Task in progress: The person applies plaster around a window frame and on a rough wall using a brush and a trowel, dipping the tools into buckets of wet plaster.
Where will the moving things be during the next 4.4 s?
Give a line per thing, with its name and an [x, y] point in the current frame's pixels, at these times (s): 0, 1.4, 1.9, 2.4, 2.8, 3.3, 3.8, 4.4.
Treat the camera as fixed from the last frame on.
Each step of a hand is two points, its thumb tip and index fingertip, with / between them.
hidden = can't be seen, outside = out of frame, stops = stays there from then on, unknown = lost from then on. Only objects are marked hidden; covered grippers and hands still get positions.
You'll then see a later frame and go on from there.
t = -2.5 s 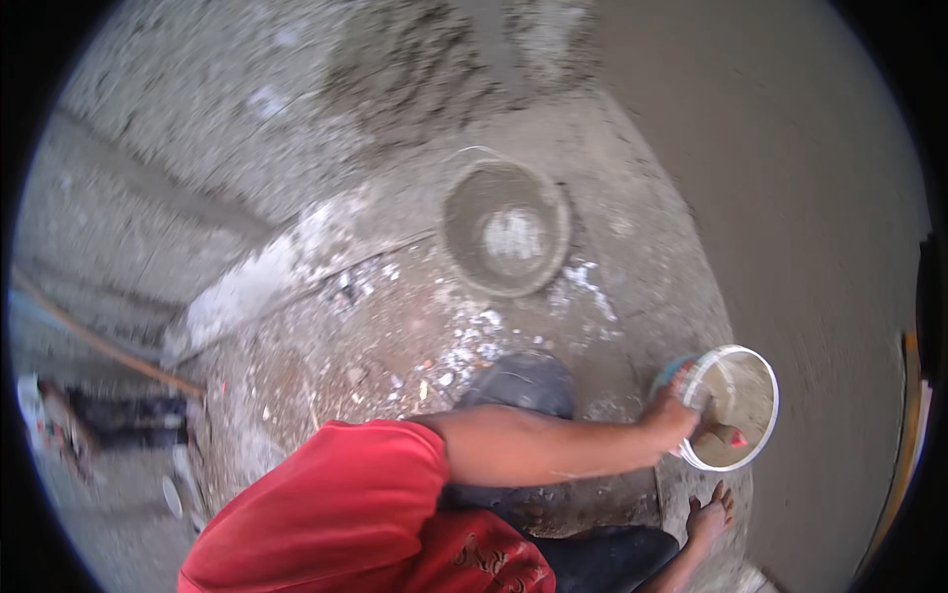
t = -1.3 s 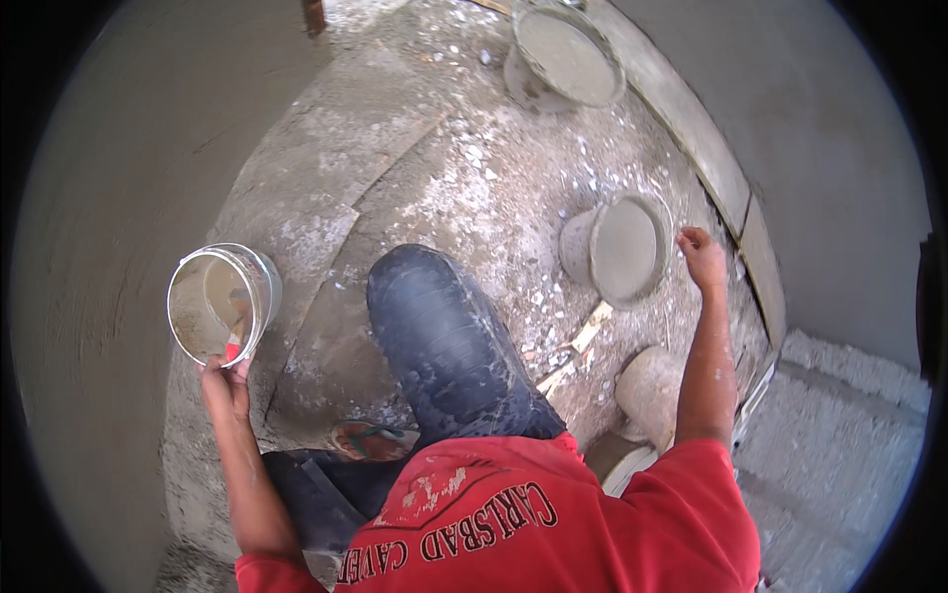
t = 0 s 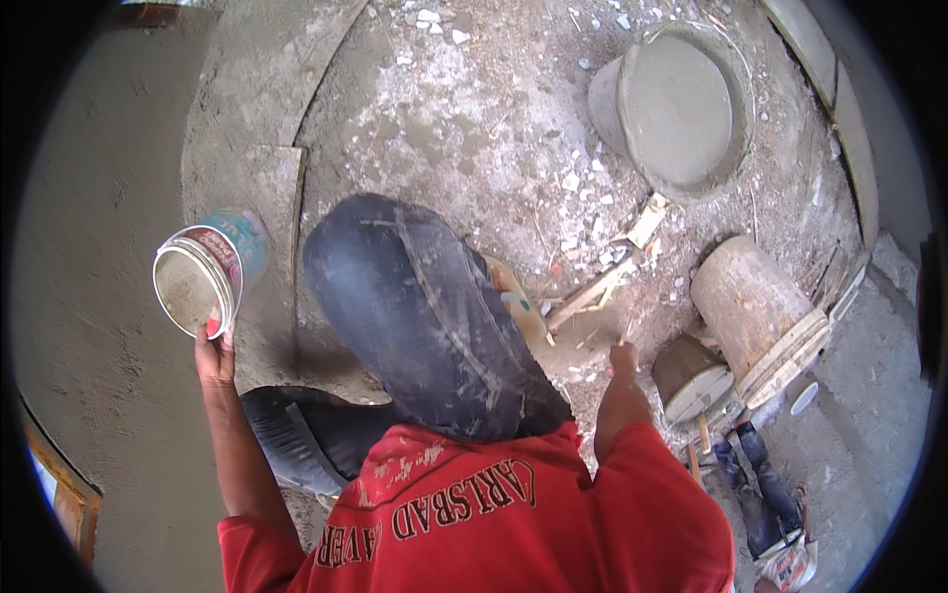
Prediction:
small white plastic bucket: [207, 274] [211, 254] [223, 244] [226, 255] [197, 213] [217, 227] [215, 226] [209, 224]
paintbrush with red-tipped handle: [215, 316] [220, 287] [244, 260] hidden hidden hidden hidden hidden
thin wooden stick: hidden [601, 321] [497, 109] outside outside outside outside outside
left hand: [204, 321]/[214, 307] [204, 301]/[218, 283] [226, 276]/[211, 267] [221, 265]/[204, 259] [223, 255]/[211, 242] [250, 259]/[236, 242] [249, 261]/[233, 245] [245, 262]/[228, 247]
right hand: [616, 344]/[614, 349] [554, 325]/[561, 324] [522, 115]/[511, 98] [126, 540]/[110, 536] [113, 540]/[105, 525] [129, 514]/[125, 497] [119, 509]/[115, 494] [120, 527]/[114, 511]

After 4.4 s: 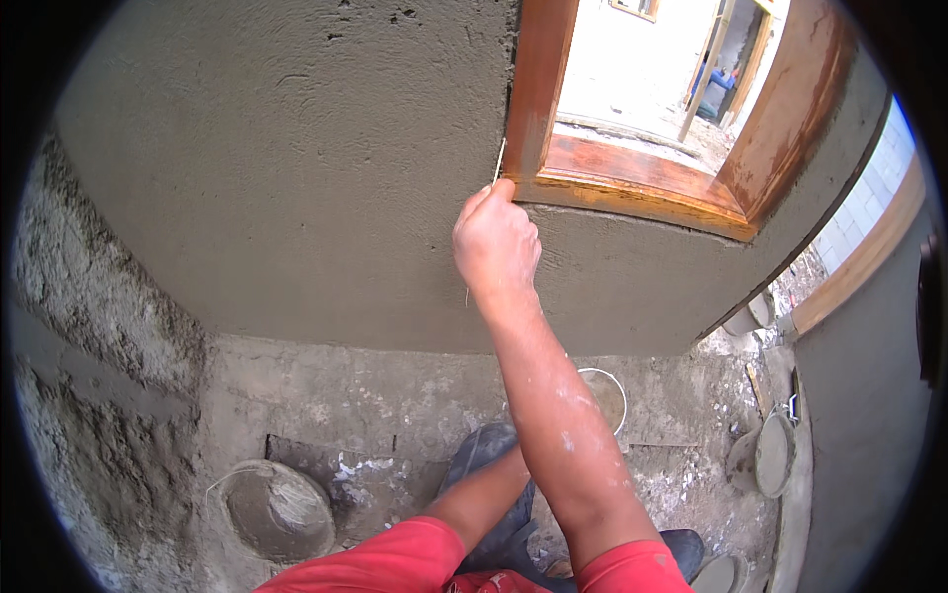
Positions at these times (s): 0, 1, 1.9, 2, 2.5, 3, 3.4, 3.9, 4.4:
small white plastic bucket: [600, 402] [601, 404] [573, 416] [568, 411] [594, 398] [601, 406] [597, 410] [580, 412] [573, 405]
thin wooden stick: [498, 166] [500, 218] [523, 219] [514, 227] [699, 459] [691, 531] stops
left hand: [576, 431]/[566, 407] [582, 427]/[570, 401] [585, 410]/[572, 383] [580, 409]/[567, 381] [571, 408]/[562, 380] [576, 421]/[570, 394] [577, 417]/[563, 391] [577, 415]/[562, 384] [550, 413]/[547, 397]
right hand: [483, 199]/[495, 210] [487, 239]/[501, 246] [513, 240]/[527, 251] [509, 244]/[523, 254] [677, 467]/[702, 454] [605, 403]/[613, 387] [551, 118]/[536, 83] [578, 317]/[587, 318] [655, 560]/[659, 562]

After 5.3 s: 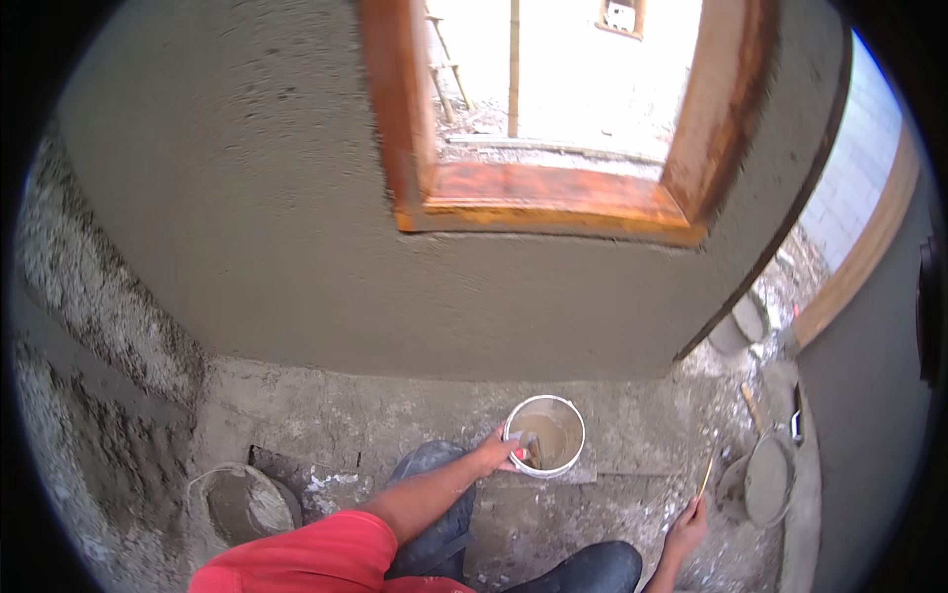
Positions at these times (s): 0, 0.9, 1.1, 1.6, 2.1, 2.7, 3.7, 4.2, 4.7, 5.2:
small white plastic bucket: [544, 436] [549, 438] [567, 440] [551, 438] [541, 441] [552, 443] [557, 433] [545, 438] [529, 462] [537, 476]
paintbrush with red-tipped handle: [527, 448] hidden hidden hidden hidden hidden hidden [523, 453] [523, 474] [502, 111]
thin wooden stick: [702, 488] [400, 230] [421, 230] [424, 242] [427, 266] [442, 269] [427, 272] [653, 517] [617, 513] [617, 513]
left hand: [518, 443]/[512, 423] [538, 442]/[522, 416] [550, 446]/[535, 422] [538, 446]/[526, 416] [536, 440]/[522, 414] [539, 442]/[524, 415] [533, 448]/[528, 429] [521, 449]/[517, 422] [505, 473]/[504, 443] [511, 490]/[503, 458]
right hand: [696, 501]/[705, 491] [395, 265]/[410, 269] [406, 277]/[423, 281] [407, 281]/[421, 281] [403, 306]/[415, 307] [408, 312]/[419, 315] [395, 304]/[407, 316] [623, 505]/[637, 501] [518, 484]/[532, 474] [485, 121]/[503, 111]

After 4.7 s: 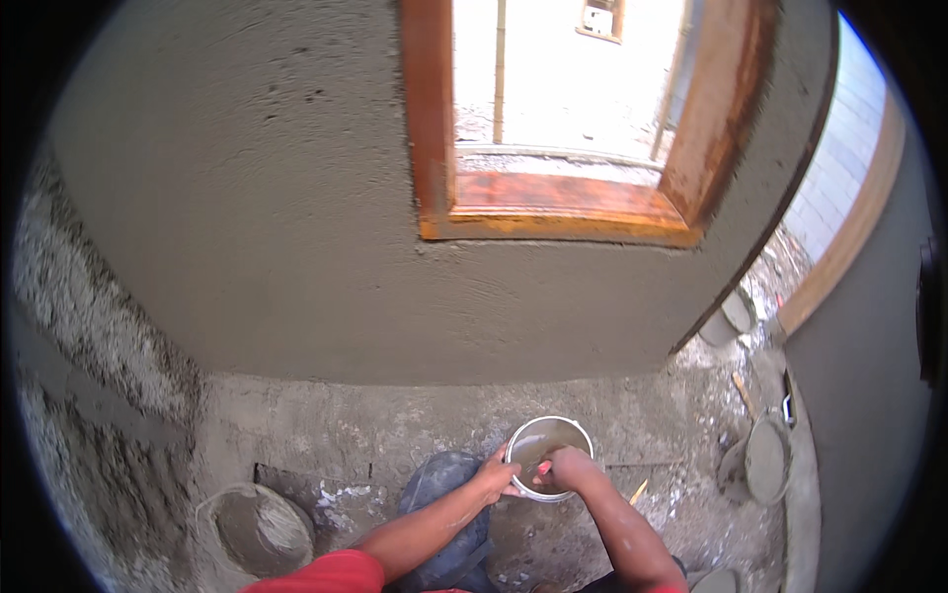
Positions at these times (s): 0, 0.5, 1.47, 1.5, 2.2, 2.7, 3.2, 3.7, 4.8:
small white plastic bucket: [548, 458] [557, 471] [555, 475] [559, 474] [567, 483] [555, 469] [570, 475] [572, 483] [559, 492]
paintbrush with red-tipped handle: [544, 470] [543, 126] [513, 325] [533, 352] [557, 489] [531, 297] [473, 248] [456, 275] [577, 480]
left hand: [527, 470]/[522, 441] [533, 486]/[521, 456] [535, 488]/[524, 461] [537, 487]/[526, 460] [538, 493]/[535, 460] [535, 482]/[521, 451] [547, 485]/[535, 454] [552, 488]/[539, 459] [536, 502]/[534, 471]
right hand: [541, 479]/[552, 469] [531, 135]/[541, 126] [508, 334]/[510, 325] [526, 361]/[528, 353] [553, 495]/[570, 494] [528, 317]/[537, 287] [463, 262]/[457, 243] [467, 282]/[456, 268] [578, 477]/[580, 475]

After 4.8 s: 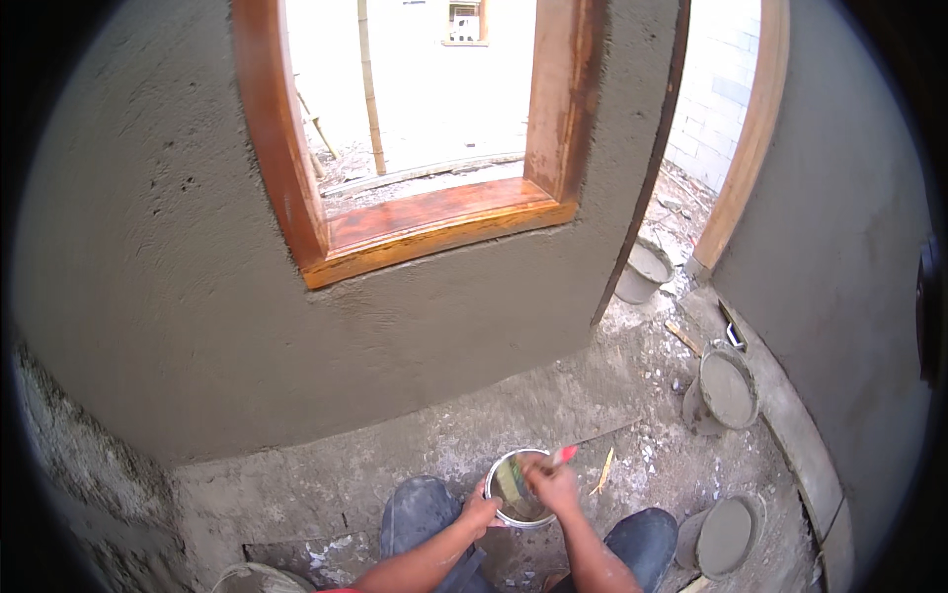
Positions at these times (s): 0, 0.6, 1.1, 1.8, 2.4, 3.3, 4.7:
small white plastic bucket: [521, 488] [512, 494] [518, 490] [529, 485] [529, 480] [527, 475] [545, 485]
paintbrush with red-tipped handle: [530, 471] [527, 249] [594, 241] [520, 491] [535, 458] [340, 269] [407, 357]
right hand: [530, 469]/[533, 466] [545, 238]/[555, 233] [587, 233]/[583, 234] [520, 488]/[530, 479] [528, 475]/[536, 470] [354, 281]/[338, 259] [393, 356]/[392, 334]

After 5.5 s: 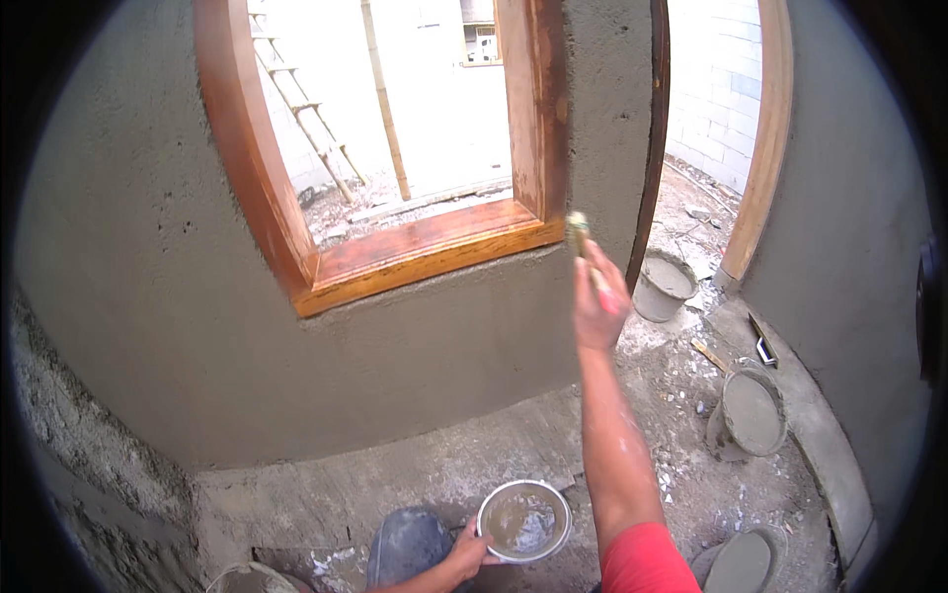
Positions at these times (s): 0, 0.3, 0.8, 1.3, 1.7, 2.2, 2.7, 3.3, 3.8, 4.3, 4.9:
small white plastic bucket: [524, 520] [491, 545] outside [638, 584] [620, 476] outside outside outside [366, 526] [330, 552] [280, 583]
paintbrush with red-tipped handle: [590, 256] [504, 346] [569, 430] [681, 573] [717, 442] [276, 158] [324, 293] [561, 239] hidden hidden hidden
left hand: [492, 541]/[485, 515] [465, 562]/[459, 538] outside outside/[530, 556] [545, 547]/[497, 471] outside unknown
right hand: [580, 268]/[586, 253] [497, 354]/[500, 329] outside outside/[667, 571] [727, 497]/[704, 457] [283, 170]/[275, 152] [319, 290]/[312, 289] [578, 244]/[551, 240] unknown

